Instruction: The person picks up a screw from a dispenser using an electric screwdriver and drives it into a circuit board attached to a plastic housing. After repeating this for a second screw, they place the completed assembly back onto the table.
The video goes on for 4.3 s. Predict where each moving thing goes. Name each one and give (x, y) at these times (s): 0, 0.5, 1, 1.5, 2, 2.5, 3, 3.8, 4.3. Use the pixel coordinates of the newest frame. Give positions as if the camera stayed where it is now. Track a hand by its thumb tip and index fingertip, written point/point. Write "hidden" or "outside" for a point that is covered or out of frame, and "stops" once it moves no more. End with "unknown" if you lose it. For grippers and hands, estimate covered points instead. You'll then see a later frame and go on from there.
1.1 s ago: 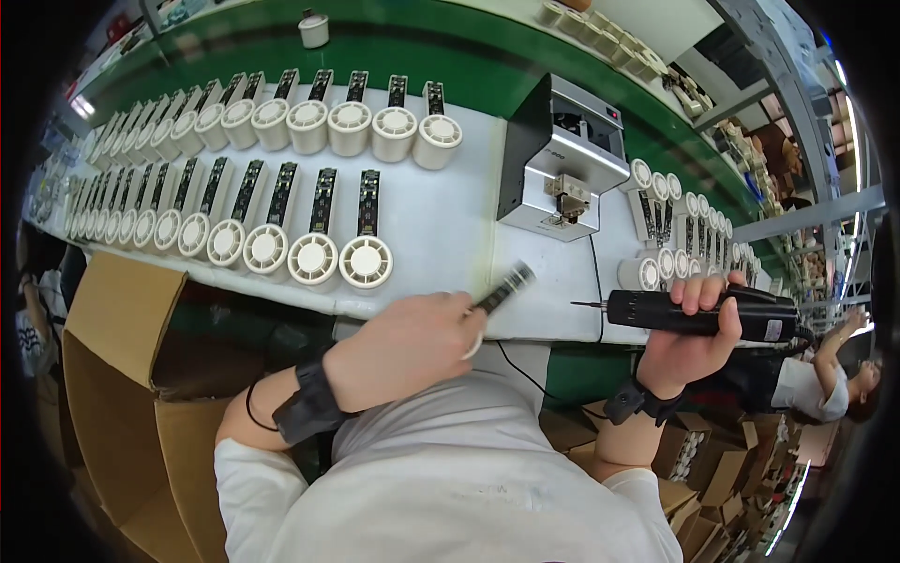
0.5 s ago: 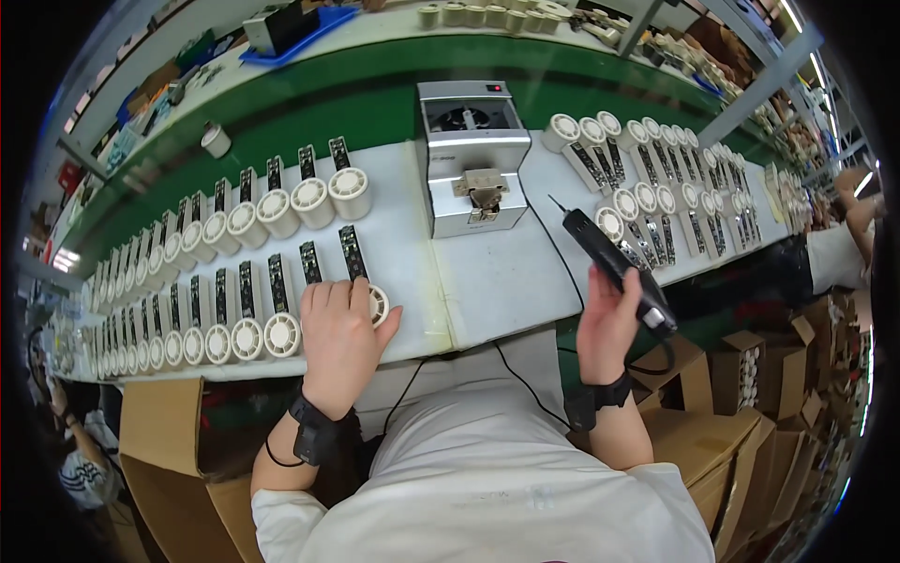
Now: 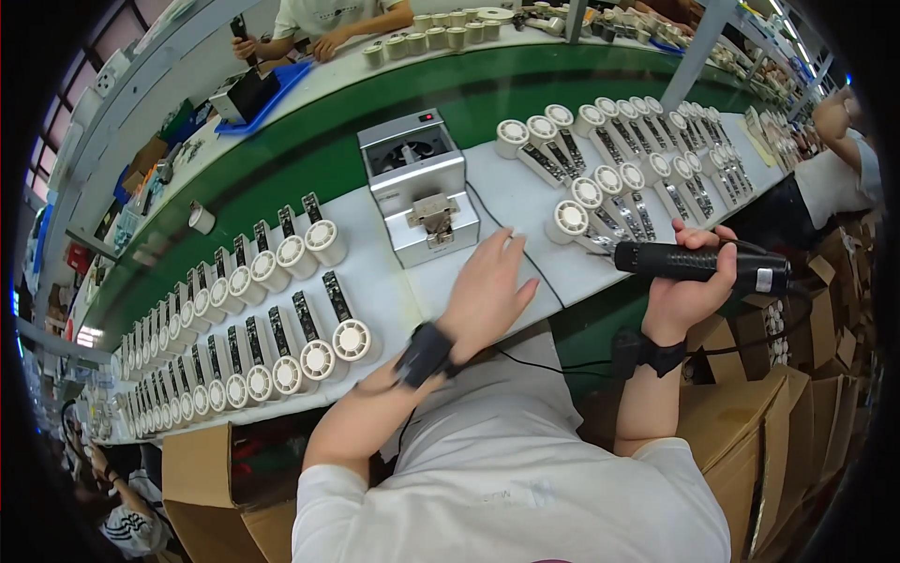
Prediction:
black electric screwdriver: (696, 265) (720, 255) (481, 138) (463, 155) (544, 215) (548, 212) (540, 214) (471, 173) (478, 168)
white fan housing with circuit board: (578, 227) (548, 276) (444, 310) stops
left hand: (529, 282)/(519, 237) (542, 289)/(522, 249) (452, 326)/(410, 296) unknown
right hand: (731, 252)/(717, 226) (763, 237)/(744, 199) (431, 151)/(437, 123) (423, 168)/(429, 149) (530, 207)/(530, 181) (534, 204)/(534, 179) (520, 212)/(524, 192) (448, 165)/(450, 131) (447, 174)/(450, 146)

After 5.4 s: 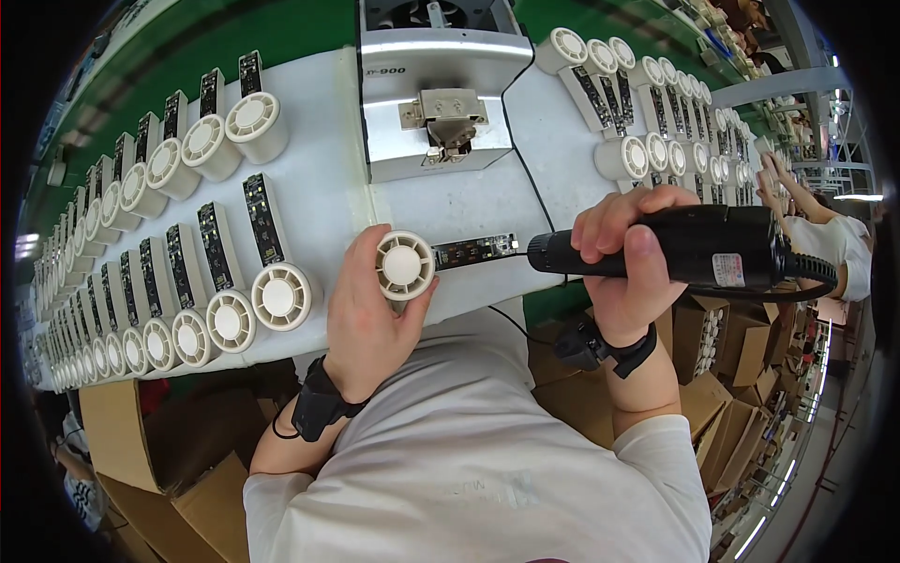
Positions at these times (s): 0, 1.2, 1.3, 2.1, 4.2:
black electric screwdriver: (661, 246) (646, 164) (641, 175) (606, 180) hidden
right hand: (634, 230)/(645, 200) (537, 149)/(555, 85) (520, 168)/(542, 100) (458, 196)/(482, 169) unknown

